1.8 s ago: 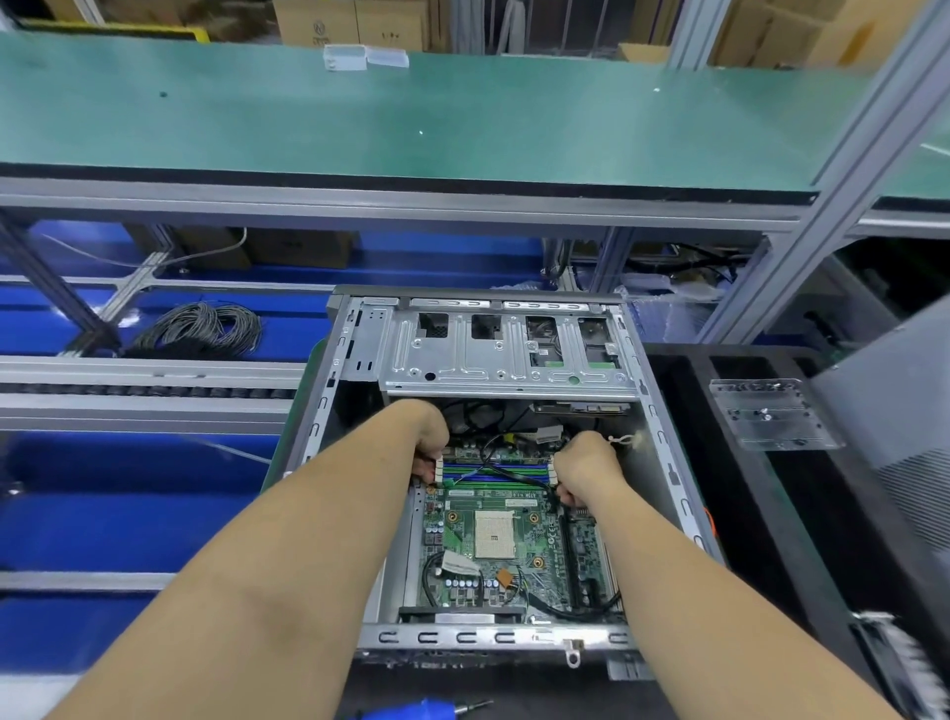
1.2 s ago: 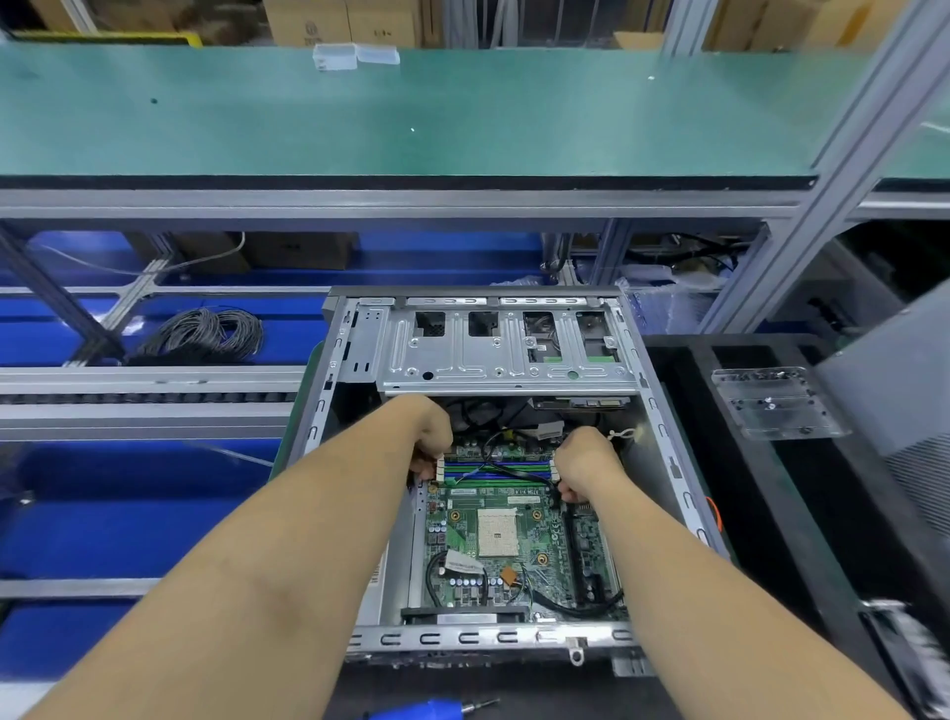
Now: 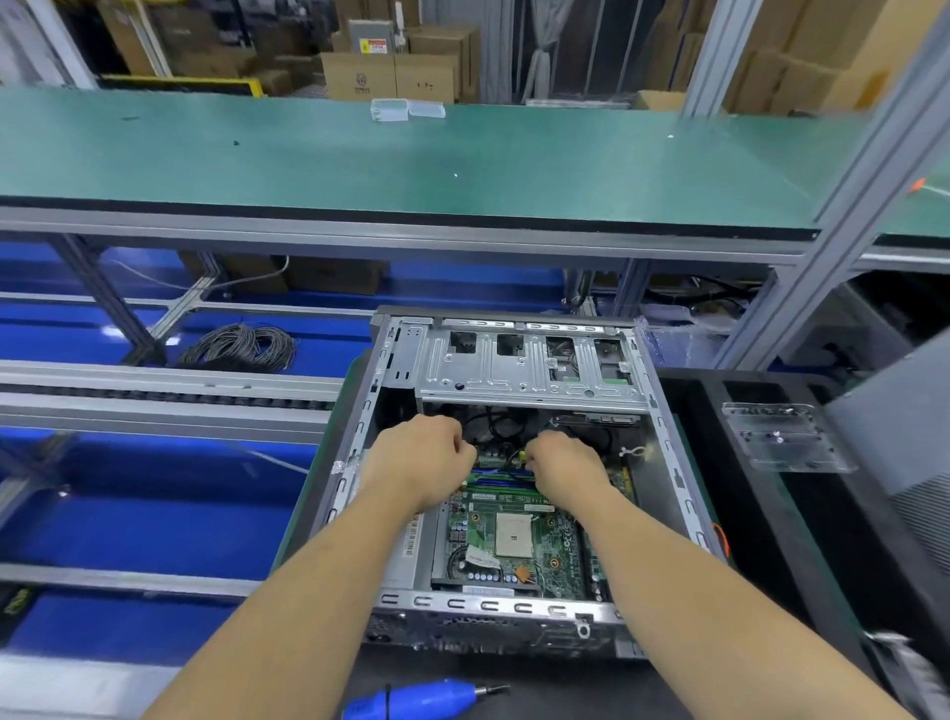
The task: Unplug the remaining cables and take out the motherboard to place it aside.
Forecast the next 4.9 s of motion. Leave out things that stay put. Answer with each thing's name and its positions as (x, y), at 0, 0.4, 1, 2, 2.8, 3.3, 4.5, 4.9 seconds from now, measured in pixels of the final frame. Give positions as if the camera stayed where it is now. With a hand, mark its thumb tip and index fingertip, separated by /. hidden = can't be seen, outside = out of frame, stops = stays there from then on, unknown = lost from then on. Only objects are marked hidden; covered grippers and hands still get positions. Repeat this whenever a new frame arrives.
green RAM stick: (502, 465) (527, 470) (687, 419) (681, 440) hidden hidden hidden hidden
black cable with orange connector: (546, 591) (546, 591) (546, 591) (546, 591) (603, 583) (591, 585) (593, 572) (618, 539)
left hand: (458, 441)/(442, 462) (456, 438)/(445, 457) (615, 441)/(600, 461) (485, 429)/(478, 441) (460, 447)/(450, 461) (459, 448)/(451, 464) (458, 448)/(448, 466) (454, 458)/(451, 468)
right hand: (544, 464)/(542, 470) (572, 474)/(574, 478) (682, 420)/(680, 427) (680, 445)/(674, 431) (581, 565)/(597, 558) (583, 581)/(599, 588) (579, 555)/(590, 555) (559, 469)/(578, 483)

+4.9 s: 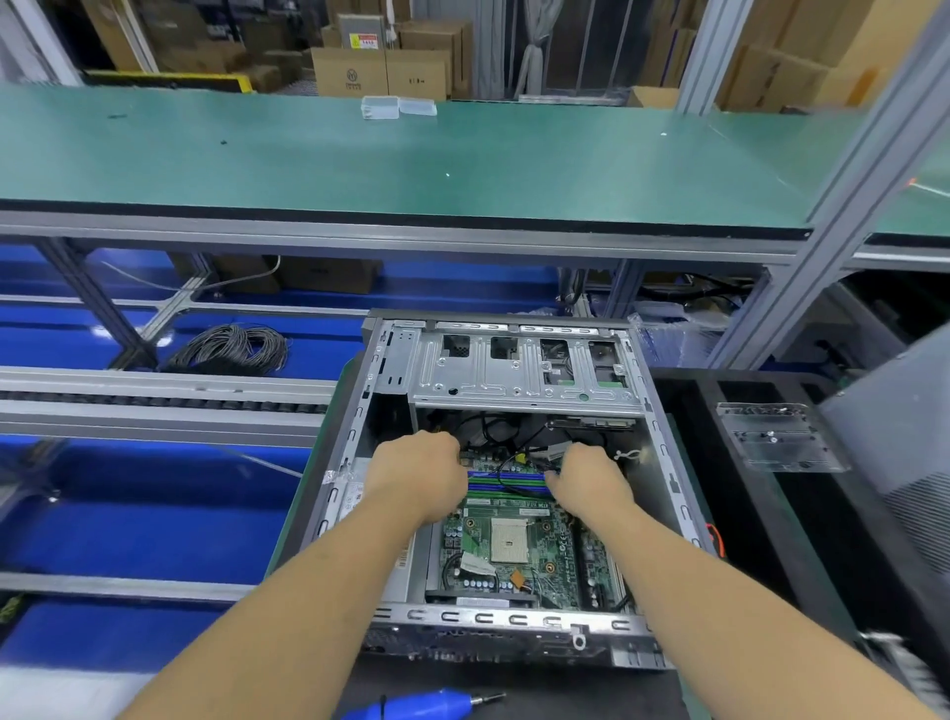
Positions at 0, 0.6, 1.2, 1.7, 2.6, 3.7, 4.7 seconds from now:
green motherboard: (522, 536) (525, 543) (525, 521) (529, 508) (513, 460) (544, 461) (501, 394)
left hand: (448, 463)/(445, 474) (456, 469)/(452, 488) (481, 452)/(471, 457) (468, 469)/(458, 485) (535, 493)/(496, 448) (526, 432)/(469, 405) (435, 320)/(530, 322)
right hand: (554, 473)/(573, 487) (564, 490)/(573, 492) (565, 473)/(572, 482) (562, 579)/(552, 569) (529, 447)/(521, 443) (495, 449)/(536, 421) (544, 365)/(571, 418)

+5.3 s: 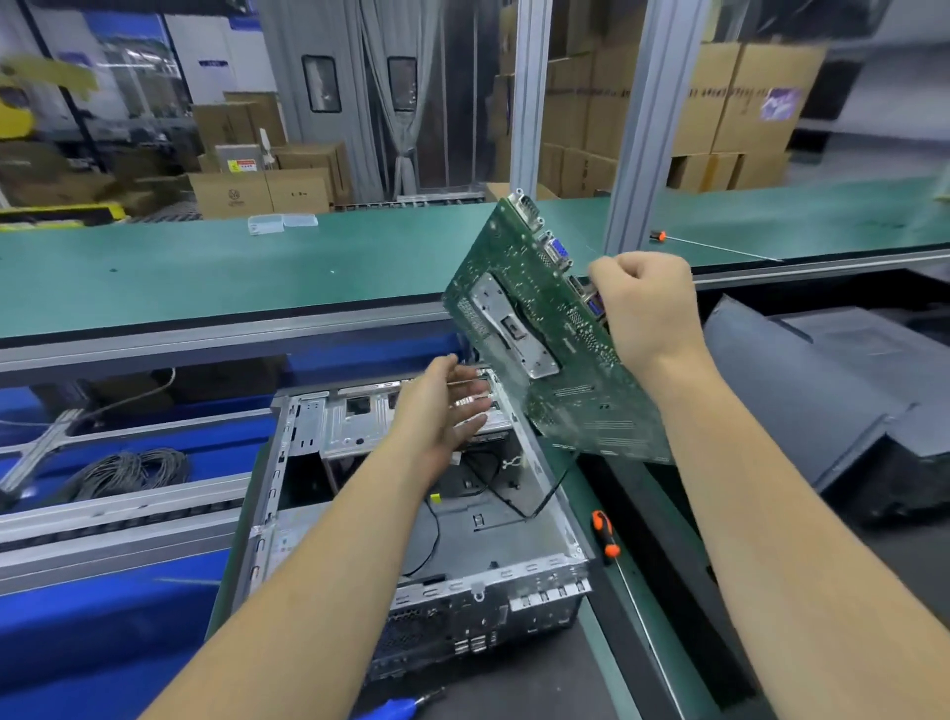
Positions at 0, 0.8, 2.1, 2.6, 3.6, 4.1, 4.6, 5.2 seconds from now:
green motherboard: (557, 344) (636, 308) (499, 399) (547, 398) (750, 420) (746, 448) (757, 435) (752, 438)
black cable with orange connector: (531, 512) (529, 494) (537, 533) stops
left hand: (457, 361)/(476, 380) (546, 483)/(536, 480) (494, 404)/(510, 400) (541, 428)/(540, 418) (625, 476)/(631, 482) (629, 484)/(638, 490) (603, 446)/(612, 455) (586, 452)/(585, 453)
right hand: (595, 273)/(629, 302) (660, 251)/(689, 278) (597, 345)/(615, 354) (623, 364)/(618, 373) (739, 373)/(761, 361) (734, 408)/(758, 396) (744, 397)/(772, 387) (740, 395)/(767, 386)

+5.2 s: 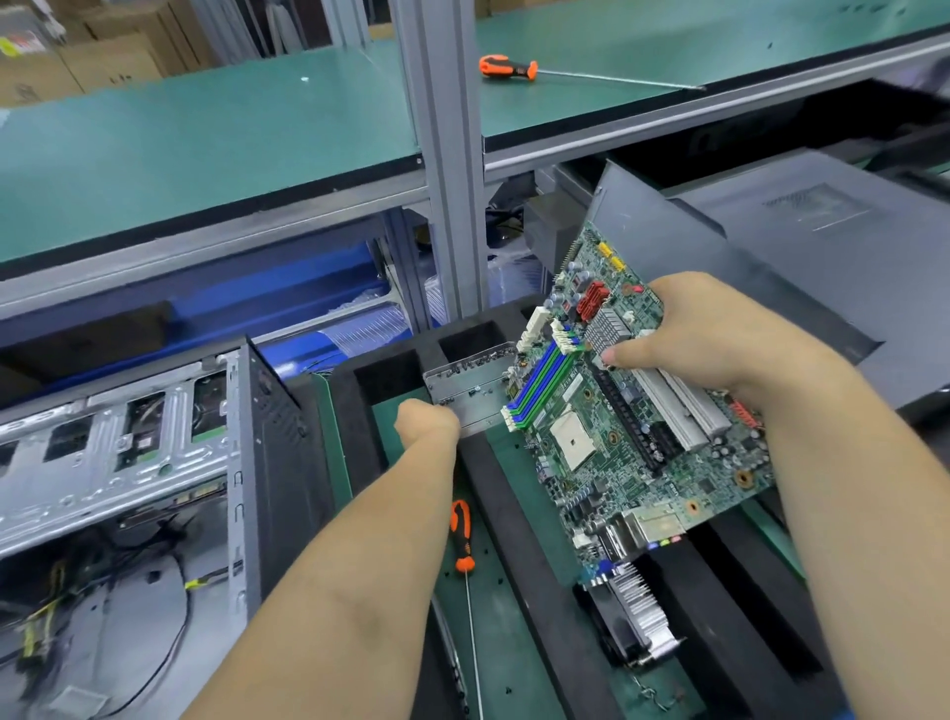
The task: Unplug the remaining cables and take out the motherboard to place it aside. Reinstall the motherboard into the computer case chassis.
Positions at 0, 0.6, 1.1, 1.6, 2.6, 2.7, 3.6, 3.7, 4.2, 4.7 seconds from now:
green motherboard: (623, 408) (645, 389) (576, 392) (557, 393) (553, 385) stops
clear plastic screw tray: (473, 390) (450, 389) (443, 392) (411, 402) (406, 408) (418, 406) (397, 419) stops
long orange-handled screwdriver: (462, 536) (462, 536) (462, 536) (462, 536) (462, 536) (462, 536) (385, 649) (371, 669) outside outside
left hand: (437, 422)/(437, 421) (398, 428)/(398, 422) (390, 435)/(388, 426) (361, 441)/(363, 437) (366, 420)/(359, 416) (376, 409)/(382, 408) (345, 536)/(331, 557) (315, 617)/(276, 661) outside outside
right hand: (595, 352)/(642, 325) (622, 339)/(673, 309) (554, 352)/(589, 327) (555, 340)/(571, 328) (454, 418)/(458, 427) (441, 446)/(448, 456) (399, 538)/(410, 520) (372, 529)/(393, 523) outside outside

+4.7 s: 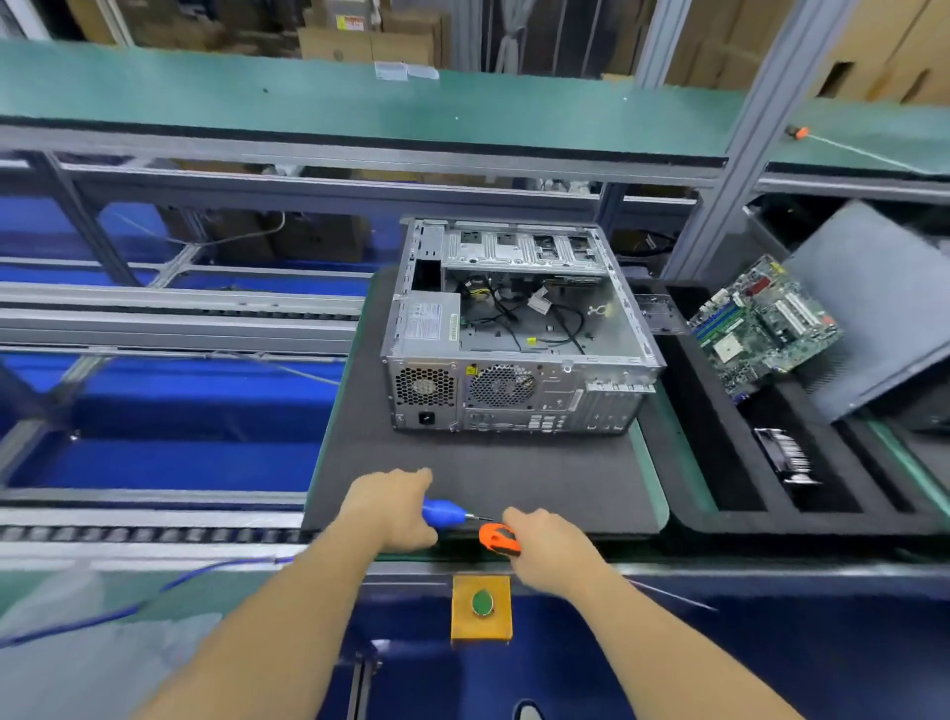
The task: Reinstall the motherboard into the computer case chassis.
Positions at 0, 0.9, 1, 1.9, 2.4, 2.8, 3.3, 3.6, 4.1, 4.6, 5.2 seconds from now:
long orange-handled screwdriver: (505, 540) (460, 581) (458, 576) (548, 362) (558, 402) (602, 431) (627, 467) (634, 459) (586, 445) (547, 446) (539, 445)
blue electric screwdriver: (420, 514) (393, 585) (388, 572) (482, 420) (486, 450) (480, 460) (500, 476) (509, 463) (452, 453) (437, 455) (428, 451)
left hand: (426, 531)/(417, 503) (399, 605)/(393, 590) (395, 592)/(388, 574) (508, 385)/(494, 404) (528, 427)/(503, 447) (500, 467)/(495, 466) (511, 487)/(512, 470) (524, 470)/(515, 456) (466, 455)/(462, 434) (452, 455)/(449, 437) (439, 452)/(435, 439)
right hand: (516, 557)/(515, 540) (486, 595)/(477, 587) (488, 589)/(479, 581) (537, 393)/(552, 409) (559, 431)/(571, 446) (598, 452)/(616, 460) (638, 483)/(645, 487) (646, 474)/(653, 475) (597, 459)/(602, 458) (561, 460)/(565, 459) (554, 457)/(556, 456)

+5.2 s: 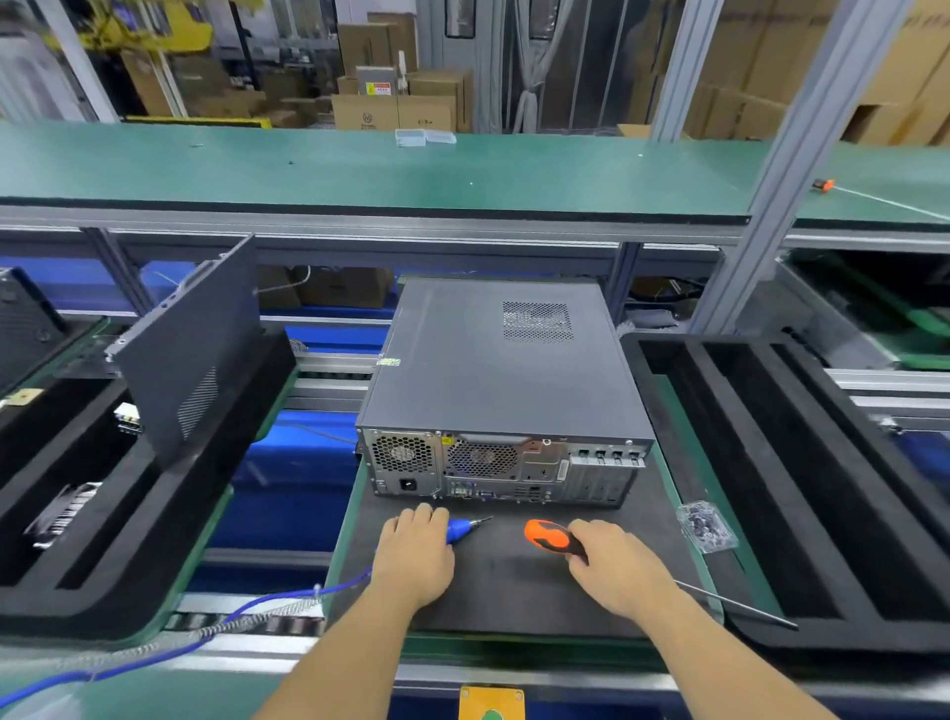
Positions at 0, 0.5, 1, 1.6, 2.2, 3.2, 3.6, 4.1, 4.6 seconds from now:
long orange-handled screwdriver: (554, 537) (538, 541) (558, 510) (668, 460) (629, 512) (624, 500) stops
blue electric screwdriver: (435, 536) (409, 538) (409, 538) (409, 538) (409, 538) (427, 548) (412, 502) (427, 457) (436, 500)
left hand: (446, 540)/(442, 522) (491, 536)/(495, 500) (560, 526)/(550, 539) (631, 431)/(599, 452) (535, 381)/(530, 366) (469, 524)/(450, 528) (444, 488)/(431, 497) (449, 451)/(426, 455) (453, 440)/(466, 467)
right hand: (571, 551)/(574, 549) (570, 548)/(558, 534) (581, 524)/(583, 502) (659, 453)/(660, 471) (631, 466)/(632, 478) (536, 401)/(536, 377) (465, 437)/(480, 389) (507, 422)/(511, 367) (445, 489)/(452, 470)

